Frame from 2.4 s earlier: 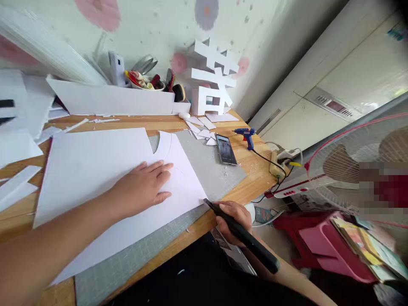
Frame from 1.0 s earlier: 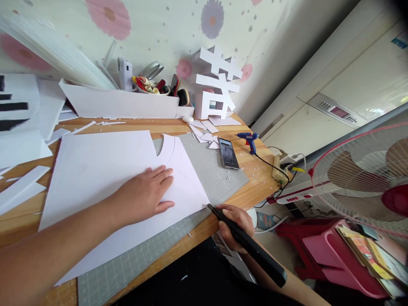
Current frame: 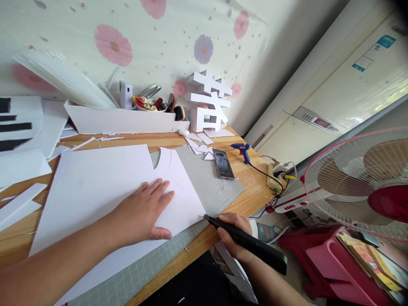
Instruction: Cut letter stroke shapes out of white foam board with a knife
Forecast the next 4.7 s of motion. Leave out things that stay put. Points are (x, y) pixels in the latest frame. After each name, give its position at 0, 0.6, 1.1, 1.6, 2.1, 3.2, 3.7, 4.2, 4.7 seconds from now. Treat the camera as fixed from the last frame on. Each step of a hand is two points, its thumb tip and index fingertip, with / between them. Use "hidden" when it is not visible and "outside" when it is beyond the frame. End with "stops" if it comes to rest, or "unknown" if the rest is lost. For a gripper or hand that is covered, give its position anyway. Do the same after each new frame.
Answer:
black utility knife: (244, 241) (202, 172) (196, 172) (196, 173) (195, 174) (214, 190) (228, 211) (240, 236) (242, 252)
right hand: (219, 228)/(218, 223) (178, 175)/(180, 170) (176, 174)/(176, 171) (174, 175)/(174, 172) (174, 177)/(172, 173) (194, 191)/(192, 187) (206, 207)/(203, 203) (215, 224)/(212, 221) (217, 234)/(214, 226)

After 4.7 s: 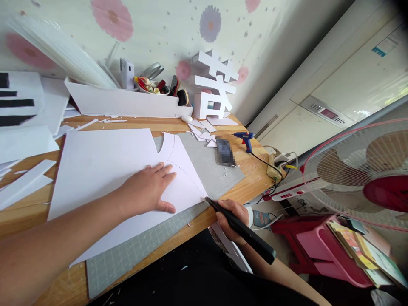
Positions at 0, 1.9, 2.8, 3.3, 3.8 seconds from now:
black utility knife: (240, 228) (213, 162) (206, 165) (190, 151) (195, 151)
large white foam board sheet: (119, 184) (119, 184) (119, 184) (119, 184) (121, 192)
curved white foam offcut: hidden (187, 155) (195, 157) (207, 144) (207, 144)
left hand: (174, 209)/(175, 175) (160, 167)/(164, 153) (161, 180)/(166, 168) (127, 163)/(123, 152) (63, 148)/(46, 135)
right hand: (217, 213)/(215, 206) (197, 155)/(197, 146) (202, 155)/(195, 148) (181, 147)/(179, 140) (180, 147)/(181, 141)

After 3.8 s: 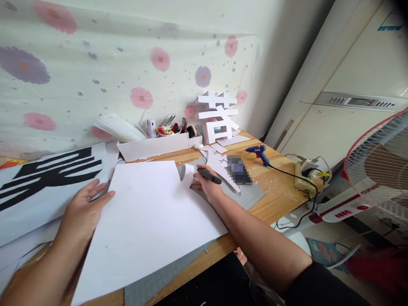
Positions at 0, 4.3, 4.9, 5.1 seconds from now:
black utility knife: (208, 175) (217, 182) (205, 181) (204, 183)
large white foam board sheet: (150, 219) (140, 191) (127, 240) (124, 261)
left hand: (116, 188)/(108, 181) (116, 193)/(108, 184) (155, 182)/(154, 167) (181, 185)/(171, 165)
right hand: (194, 174)/(195, 168) (194, 175)/(200, 165) (178, 176)/(187, 165) (175, 177)/(185, 164)

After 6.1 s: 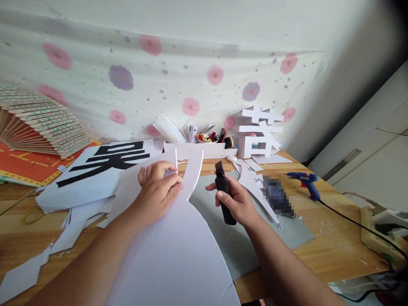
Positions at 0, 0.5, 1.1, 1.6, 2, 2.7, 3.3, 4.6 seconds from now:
black utility knife: (224, 193) (211, 197) (211, 195) (211, 196) (209, 200) (206, 206) (202, 208) (198, 217)
left hand: (177, 181)/(178, 189) (181, 188)/(183, 193) (183, 192)/(185, 195) (184, 191)/(184, 196) (184, 192)/(184, 197) (183, 190)/(182, 196) (183, 191)/(183, 196) (173, 191)/(178, 193)
right hand: (216, 193)/(214, 169) (200, 203)/(206, 200) (206, 198)/(213, 206) (205, 199)/(212, 207) (203, 204)/(209, 209) (198, 210)/(204, 213) (196, 214)/(200, 216) (194, 218)/(191, 213)

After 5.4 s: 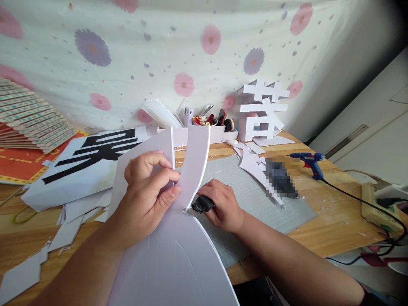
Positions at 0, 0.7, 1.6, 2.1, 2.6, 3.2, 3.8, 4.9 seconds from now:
black utility knife: (202, 204) (220, 194) (218, 190) (219, 185) (219, 185) (219, 181) (234, 168) (224, 176)
large white foam board sheet: (163, 242) (172, 242) (180, 242) (184, 231) (184, 230) (183, 228) (179, 232) (182, 232)
left hand: (174, 183)/(178, 186) (190, 180)/(186, 186) (212, 207)/(189, 180) (209, 200)/(190, 183) (206, 203)/(189, 185) (204, 201)/(186, 183) (203, 204)/(184, 185) (210, 211)/(189, 190)
right hand: (198, 203)/(193, 195) (201, 206)/(206, 208) (213, 205)/(212, 183) (213, 196)/(215, 182) (214, 194)/(217, 183) (211, 188)/(215, 181) (226, 168)/(228, 173) (214, 182)/(218, 179)

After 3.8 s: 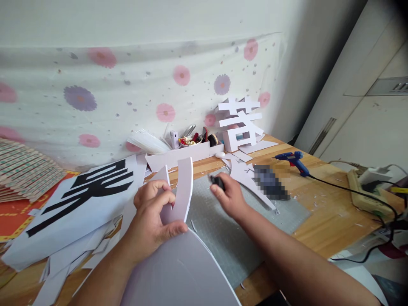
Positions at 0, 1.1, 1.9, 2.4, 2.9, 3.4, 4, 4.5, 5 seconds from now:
black utility knife: (217, 183) (209, 193) (224, 167) (209, 194) (224, 180) (244, 169) (232, 175) (215, 192) (214, 190)
large white foam board sheet: (169, 263) (170, 264) (169, 260) (131, 241) (118, 253) (186, 232) (184, 221) (181, 224) (181, 224)
left hand: (187, 228)/(172, 211) (192, 235)/(176, 215) (189, 236)/(174, 217) (133, 168)/(130, 183) (155, 157)/(147, 164) (214, 238)/(224, 233) (202, 250)/(205, 228) (204, 237)/(213, 234) (214, 225)/(216, 236)
right hand: (208, 185)/(215, 189) (198, 202)/(206, 196) (216, 166)/(219, 178) (204, 204)/(207, 202) (216, 175)/(213, 174) (237, 159)/(236, 159) (225, 175)/(223, 172) (215, 201)/(212, 193) (213, 198)/(212, 194)

